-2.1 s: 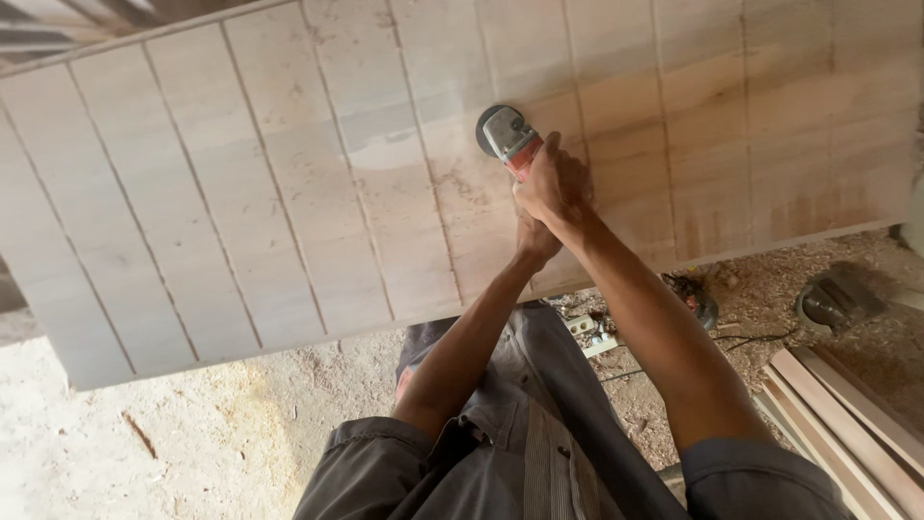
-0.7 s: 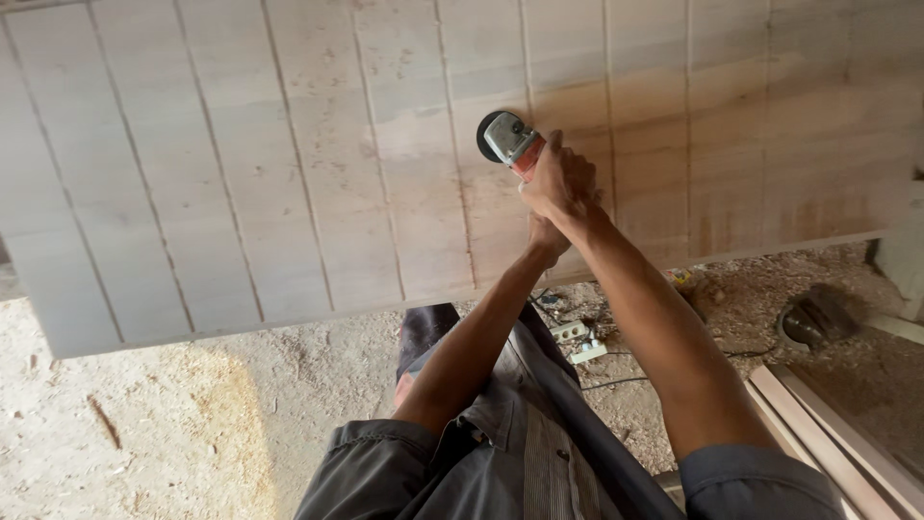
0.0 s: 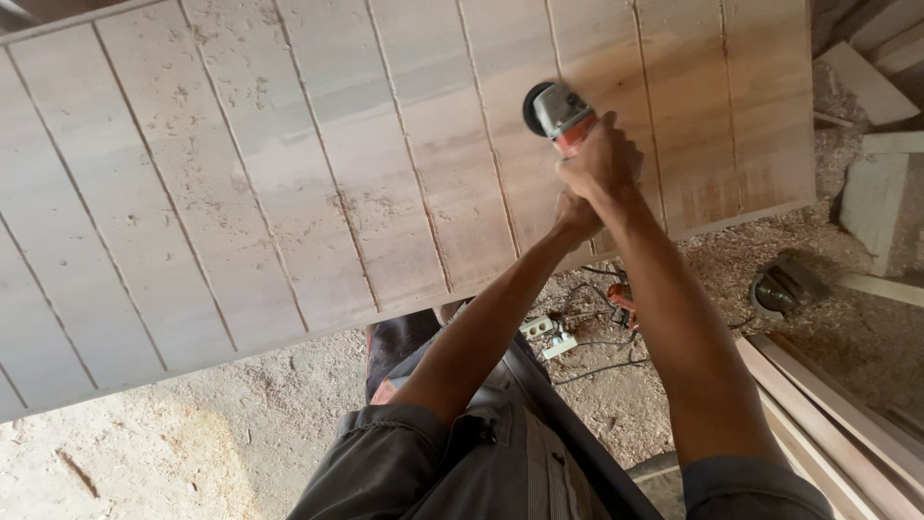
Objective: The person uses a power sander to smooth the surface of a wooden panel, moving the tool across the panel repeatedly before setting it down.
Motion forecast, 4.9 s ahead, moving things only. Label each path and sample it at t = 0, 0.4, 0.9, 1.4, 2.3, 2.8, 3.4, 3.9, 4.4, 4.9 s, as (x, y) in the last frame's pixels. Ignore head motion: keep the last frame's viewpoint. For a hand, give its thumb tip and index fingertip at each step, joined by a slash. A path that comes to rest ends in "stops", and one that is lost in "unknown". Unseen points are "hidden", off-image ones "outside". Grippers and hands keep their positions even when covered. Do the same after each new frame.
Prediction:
red and silver power sander: (572, 130) (577, 138) (466, 175) (378, 191) (470, 176) (535, 163) (593, 168) (482, 205) (391, 219) (441, 210)
left hand: (623, 205)/(614, 189) (607, 217)/(600, 200) (517, 238)/(507, 222) (443, 237)/(433, 221) (533, 225)/(523, 210) (588, 221)/(580, 206) (613, 244)/(609, 226) (529, 266)/(523, 248) (453, 259)/(444, 245) (496, 246)/(490, 235)
right hand: (568, 167)/(605, 128) (562, 173)/(608, 138) (464, 212)/(490, 174) (387, 218)/(402, 182) (475, 209)/(496, 172) (535, 196)/(567, 158) (574, 202)/(624, 172) (476, 237)/(506, 204) (397, 248)/(412, 211) (443, 238)/(462, 202)

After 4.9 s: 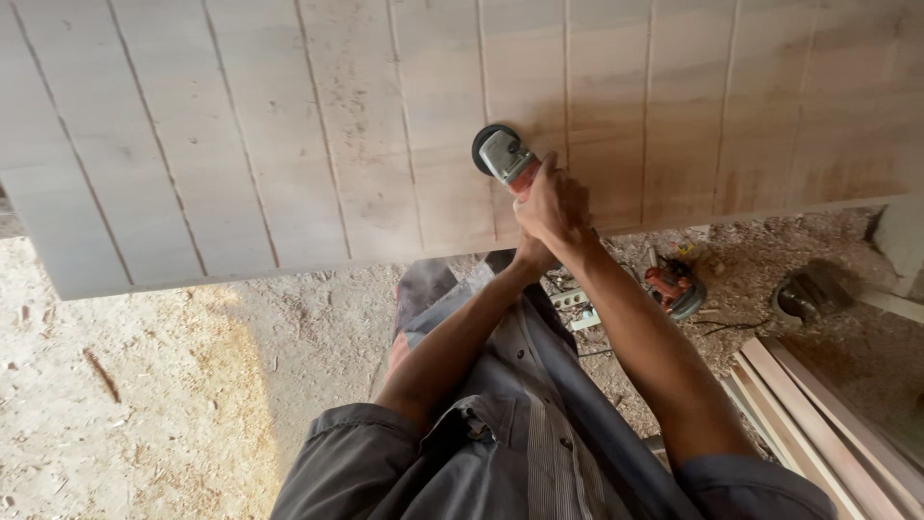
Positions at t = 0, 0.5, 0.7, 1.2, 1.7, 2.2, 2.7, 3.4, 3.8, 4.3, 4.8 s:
red and silver power sander: (520, 172) (598, 147) (625, 139) (676, 138) (568, 157) (467, 164) (420, 170) (530, 141) (580, 122) (668, 121) (600, 142)
left hand: (566, 215)/(559, 205) (643, 204)/(634, 193) (666, 205)/(656, 194) (691, 217)/(683, 206) (597, 237)/(588, 229) (518, 222)/(505, 199) (488, 220)/(475, 199) (587, 187)/(579, 176) (631, 184)/(624, 176) (694, 202)/(686, 190) (635, 219)/(624, 204)
right hand: (525, 199)/(549, 164) (601, 176)/(634, 141) (625, 171)/(663, 136) (657, 171)/(708, 140) (561, 189)/(599, 161) (469, 194)/(496, 161) (429, 195)/(444, 162) (535, 167)/(559, 133) (586, 159)/(617, 114) (653, 158)/(704, 124) (592, 172)/(635, 140)

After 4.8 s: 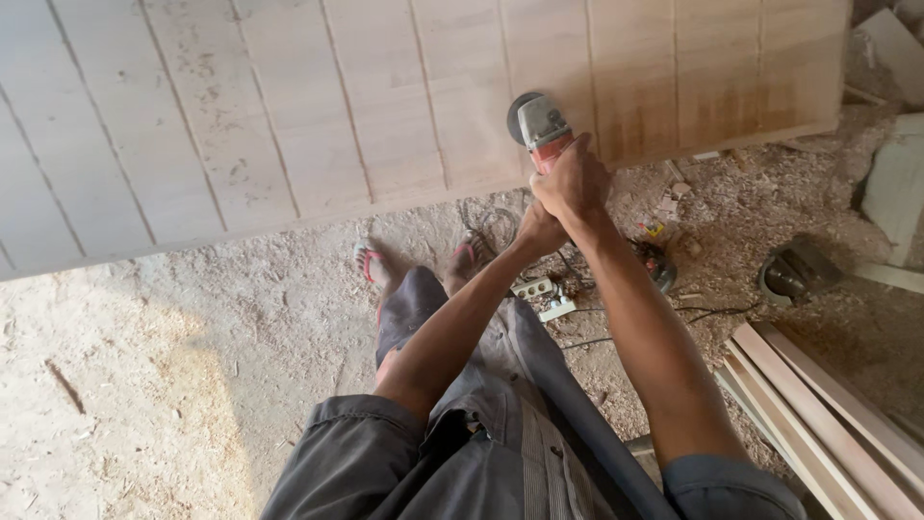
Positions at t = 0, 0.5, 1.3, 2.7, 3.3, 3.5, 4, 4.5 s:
red and silver power sander: (547, 144) (460, 156) (357, 166) (618, 131) (505, 152) (474, 158) (396, 171) (355, 181)
left hand: (584, 221)/(574, 205) (511, 217)/(500, 202) (428, 203)/(421, 188) (650, 206)/(640, 190) (551, 217)/(534, 195) (525, 214)/(506, 194) (457, 211)/(438, 196) (428, 214)/(409, 200)
right hand: (539, 175)/(580, 143) (458, 183)/(487, 150) (369, 193)/(381, 152) (602, 165)/(648, 132) (495, 180)/(536, 152) (466, 185)/(502, 155) (392, 199)/(422, 156) (360, 211)/(377, 176)

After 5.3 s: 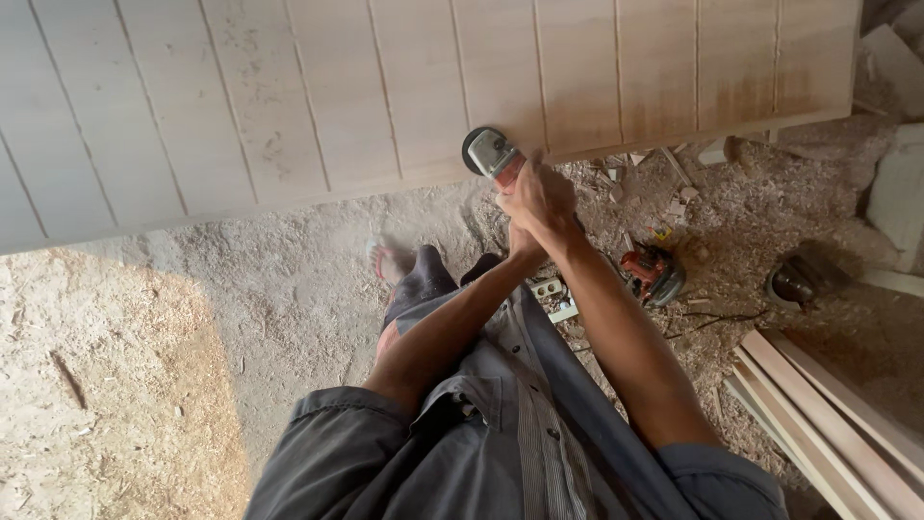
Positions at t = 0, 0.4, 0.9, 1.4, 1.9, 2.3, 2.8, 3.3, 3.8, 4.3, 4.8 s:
red and silver power sander: (505, 168) (543, 167) (582, 152) (532, 146) (380, 205) (351, 181) (482, 141) (525, 159) (531, 107) (585, 64) outside
left hand: (564, 213)/(548, 193) (600, 216)/(586, 196) (635, 208)/(624, 187) (570, 205)/(561, 184) (430, 238)/(421, 223) (411, 216)/(398, 195) (527, 201)/(521, 183) (567, 221)/(556, 201) (580, 168)/(551, 137) (620, 185)/(583, 105) (639, 91)/(624, 44)
right hand: (505, 198)/(536, 164) (540, 197)/(574, 162) (576, 185)/(614, 153) (522, 172)/(563, 140) (370, 208)/(399, 179) (486, 301)/(492, 296) (692, 314)/(678, 322) (655, 330)/(654, 326) (611, 190)/(621, 157) (559, 102)/(606, 66) (558, 39)/outside

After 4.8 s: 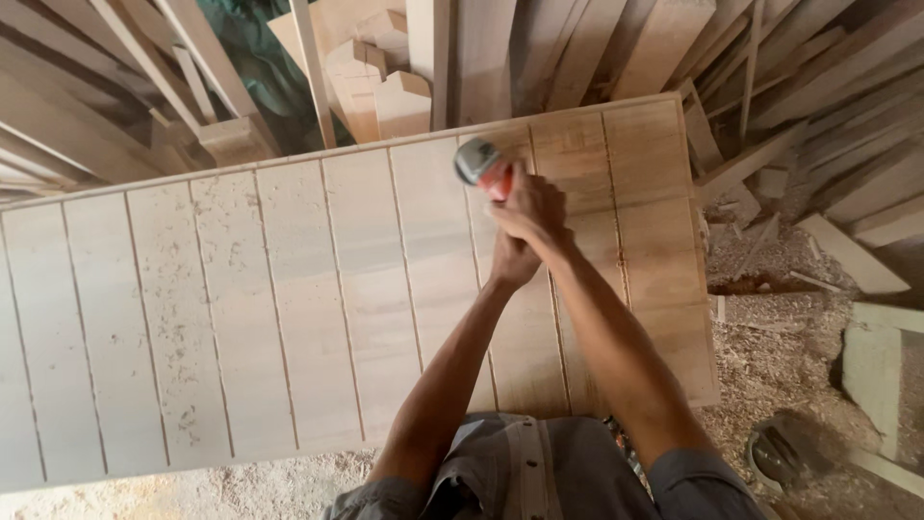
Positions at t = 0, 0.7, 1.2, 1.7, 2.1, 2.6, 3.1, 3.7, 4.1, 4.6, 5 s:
red and silver power sander: (492, 176) (616, 150) (509, 148) (594, 137) (499, 152) (621, 138) (685, 139) (707, 144) (594, 143) (523, 165) (629, 170)
left hand: (558, 236)/(542, 208) (665, 206)/(653, 189) (566, 206)/(558, 196) (638, 208)/(630, 197) (568, 210)/(560, 200) (680, 205)/(663, 184) (734, 208)/(715, 188) (738, 218)/(726, 201) (644, 211)/(636, 196) (589, 217)/(584, 209) (687, 231)/(676, 218)
right hand: (495, 207)/(516, 172) (601, 185)/(634, 153) (513, 183)/(537, 146) (585, 172)/(616, 138) (522, 185)/(535, 152) (622, 173)/(651, 138) (673, 174)/(714, 140) (690, 178)/(728, 145) unknown

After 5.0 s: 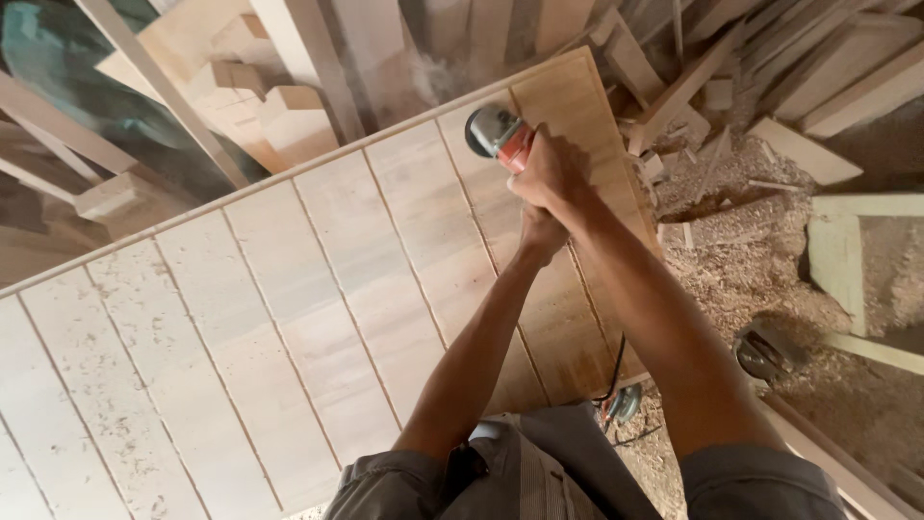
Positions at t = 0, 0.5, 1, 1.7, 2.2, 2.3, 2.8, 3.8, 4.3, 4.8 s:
red and silver power sander: (514, 146) (612, 128) (526, 158) (427, 202) (556, 171) (579, 165) (616, 163) (488, 216) (598, 182) (591, 188)
left hand: (584, 199)/(574, 186) (660, 195)/(651, 185) (587, 219)/(581, 211) (507, 238)/(497, 227) (628, 224)/(616, 216) (645, 223)/(633, 215) (665, 233)/(654, 227) (562, 260)/(552, 248) (656, 238)/(645, 226) (636, 250)/(626, 239)
right hand: (525, 180)/(547, 139) (599, 169)/(635, 130) (529, 197)/(552, 155) (446, 235)/(456, 191) (562, 206)/(584, 166) (580, 202)/(607, 161) (607, 201)/(637, 165) (497, 249)/(513, 208) (595, 214)/(624, 176) (585, 224)/(611, 192)

